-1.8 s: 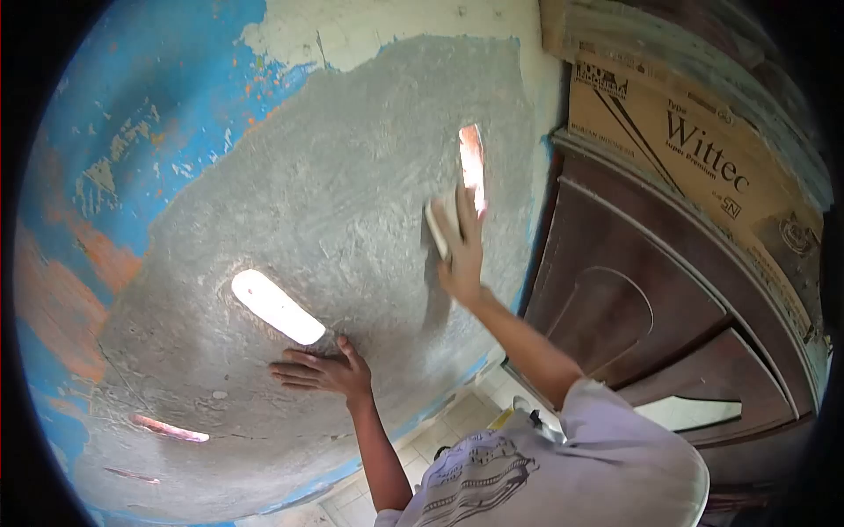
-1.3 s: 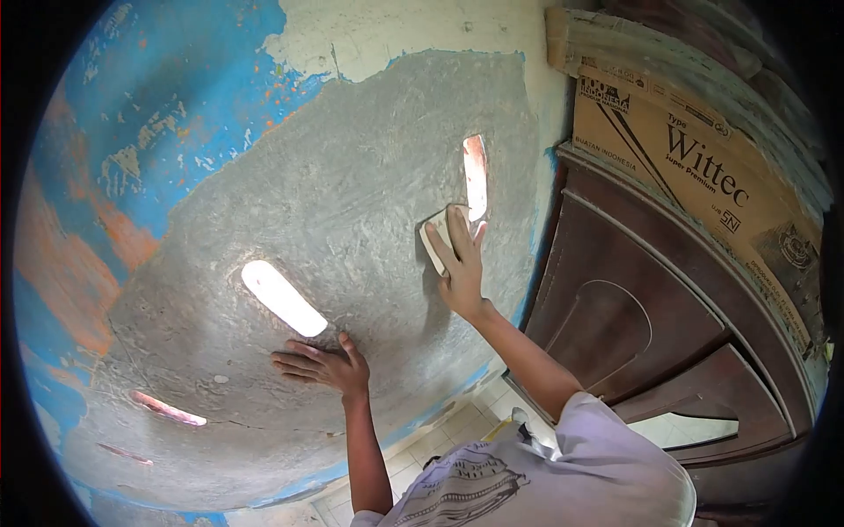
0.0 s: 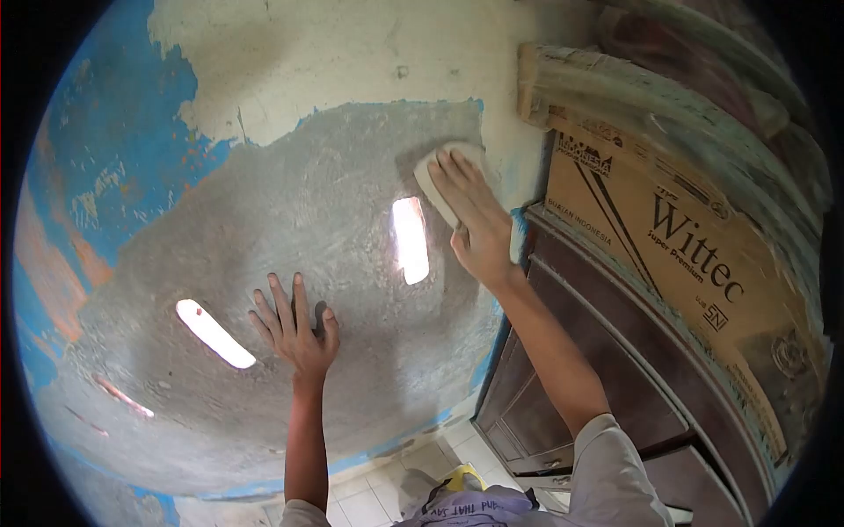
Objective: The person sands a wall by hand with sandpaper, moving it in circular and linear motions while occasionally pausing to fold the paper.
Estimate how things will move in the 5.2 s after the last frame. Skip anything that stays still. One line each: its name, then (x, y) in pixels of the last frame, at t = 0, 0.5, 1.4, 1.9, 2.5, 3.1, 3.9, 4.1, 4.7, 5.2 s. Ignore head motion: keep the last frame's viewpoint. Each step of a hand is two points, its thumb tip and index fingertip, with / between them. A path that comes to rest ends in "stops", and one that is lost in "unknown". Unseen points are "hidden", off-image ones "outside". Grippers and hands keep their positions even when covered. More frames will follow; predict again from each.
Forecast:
folded sheet of sandpaper: (450, 179) (443, 193) (451, 215) (456, 273) (455, 229) (456, 254) (453, 284) (452, 282) (448, 292) (448, 299)
right hand: (455, 214)/(434, 170) (438, 226)/(431, 186) (453, 247)/(438, 202) (456, 291)/(444, 254) (455, 260)/(445, 218) (455, 279)/(444, 243) (448, 301)/(439, 267) (447, 302)/(438, 267) (443, 311)/(436, 274) (441, 317)/(434, 281)

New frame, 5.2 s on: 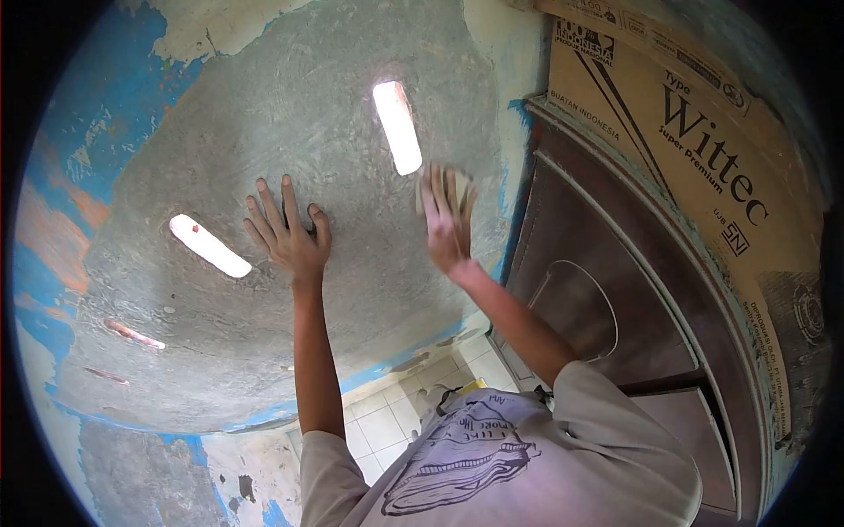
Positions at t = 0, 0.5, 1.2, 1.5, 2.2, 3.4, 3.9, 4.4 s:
folded sheet of sandpaper: (444, 192) (446, 185) (430, 200) (431, 213) (397, 165) (395, 180) (356, 141) (354, 149)
left hand: (308, 205)/(286, 177) (309, 205)/(285, 177) (309, 205)/(284, 179) (319, 222)/(291, 199) (347, 256)/(316, 237) (346, 280)/(317, 261) stops
right hand: (439, 212)/(429, 173) (443, 207)/(429, 166) (423, 221)/(414, 180) (425, 235)/(414, 195) (397, 197)/(386, 147) (389, 210)/(389, 169) (357, 184)/(347, 138) (352, 186)/(345, 140)

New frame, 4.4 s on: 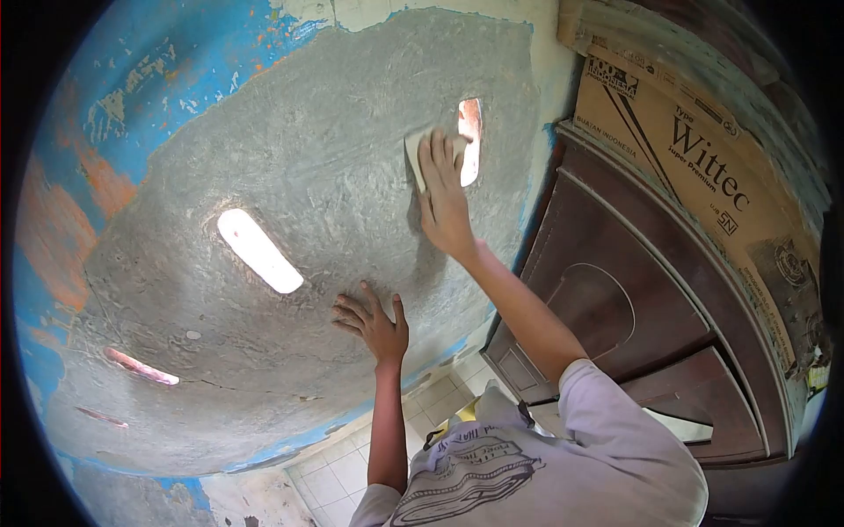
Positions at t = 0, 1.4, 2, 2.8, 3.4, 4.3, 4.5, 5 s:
folded sheet of sandpaper: (434, 157) (423, 107) (423, 95) (440, 192) (432, 72) (481, 70) (521, 138) (504, 184)
left hand: (395, 299)/(362, 282) (392, 302)/(355, 289) (378, 279)/(342, 263) (374, 276)/(342, 254) (373, 247)/(345, 217) (382, 214)/(358, 185) stops
right hand: (428, 193)/(428, 147) (420, 154)/(410, 104) (418, 133)/(413, 80) (431, 208)/(426, 170) (424, 113)/(418, 57) (474, 105)/(477, 60) (492, 152)/(508, 121) (482, 200)/(493, 170)

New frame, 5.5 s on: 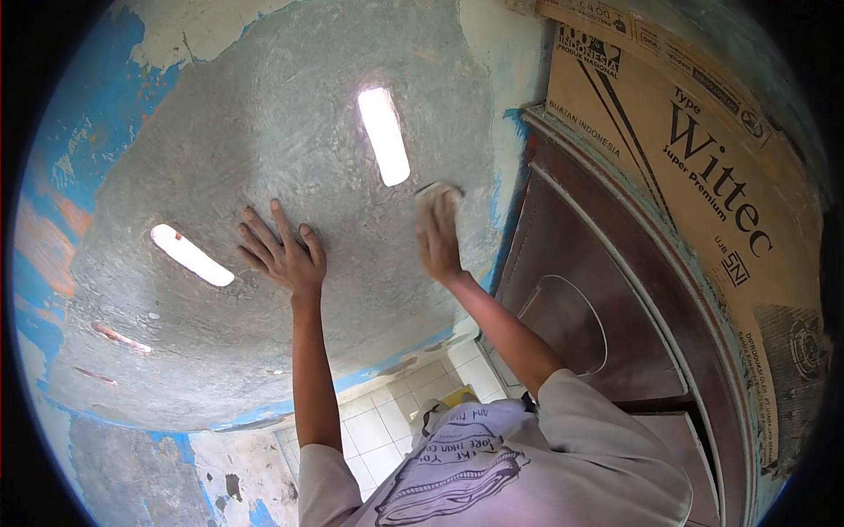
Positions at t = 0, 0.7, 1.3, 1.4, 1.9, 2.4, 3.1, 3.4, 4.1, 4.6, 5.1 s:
folded sheet of sandpaper: (439, 204) (463, 180) (481, 206) (466, 221) (481, 205) (470, 170) (470, 211) (472, 143) (463, 231) (429, 245) (362, 246)
left hand: (303, 227)/(275, 203) (309, 230)/(277, 206) (317, 230)/(280, 208) (326, 230)/(286, 210) unknown
right hand: (420, 221)/(430, 190) (436, 203)/(457, 176) (461, 212)/(481, 193) (448, 226)/(465, 204) (462, 219)/(477, 194) (453, 192)/(457, 162) (452, 225)/(456, 198) (450, 177)/(456, 144) (447, 241)/(460, 218) (414, 252)/(436, 229) (346, 263)/(362, 230)

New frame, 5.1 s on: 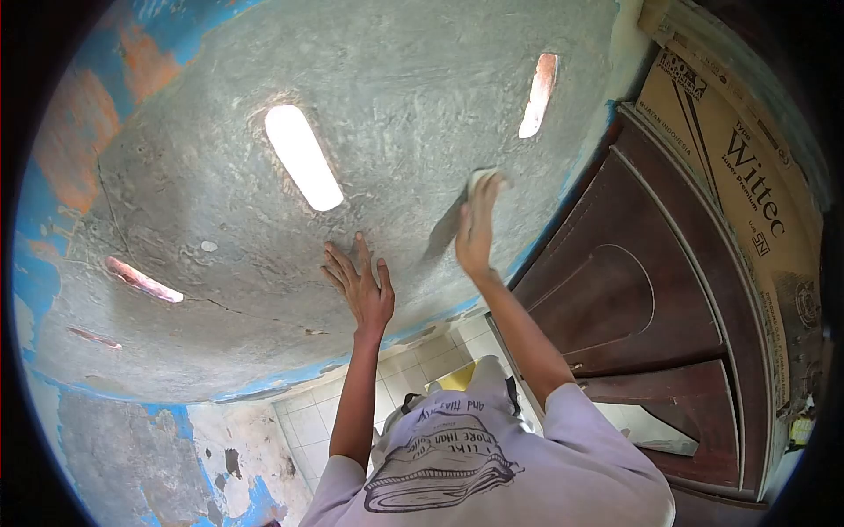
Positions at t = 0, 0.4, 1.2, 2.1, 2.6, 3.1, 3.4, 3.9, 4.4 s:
folded sheet of sandpaper: (484, 188) (464, 140) (399, 188) (388, 189) (387, 175) (393, 190) (383, 177) (389, 179) (389, 201)
left hand: (380, 261)/(361, 234) (371, 260)/(355, 237) (363, 264)/(335, 243) (345, 259)/(308, 244) (345, 266)/(311, 250) stops
right hand: (465, 203)/(483, 174) (438, 165)/(458, 128) (375, 217)/(368, 185) (363, 214)/(363, 177) (361, 211)/(365, 172) (370, 223)/(372, 187) (358, 211)/(359, 169) (363, 213)/(365, 174) (364, 230)/(364, 194)

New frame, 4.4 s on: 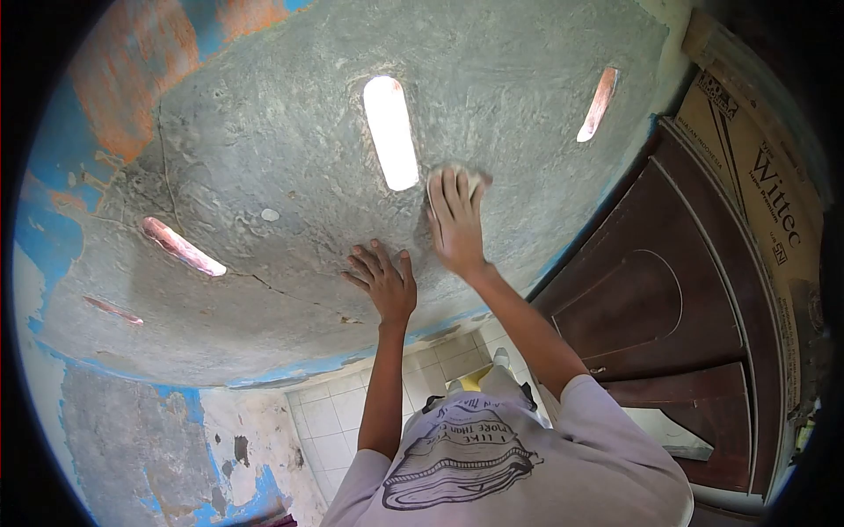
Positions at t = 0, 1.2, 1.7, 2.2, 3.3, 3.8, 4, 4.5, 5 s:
folded sheet of sandpaper: (458, 188) (457, 186) (480, 300) (491, 300) (438, 120) (436, 181) (436, 146) (438, 163) (442, 185)
left hand: (406, 256)/(370, 239) (420, 275)/(389, 254) (453, 300)/(477, 291) (484, 290)/(484, 286) (460, 127)/(441, 91) (465, 182)/(430, 162) (468, 153)/(437, 122) (471, 164)/(436, 136) (470, 182)/(435, 164)
right hand: (429, 215)/(434, 179) (429, 212)/(433, 176) (496, 293)/(491, 291) (505, 294)/(507, 300) (554, 204)/(566, 174) (548, 202)/(561, 170) (543, 202)/(557, 173) (567, 211)/(562, 182) (562, 240)/(552, 216)

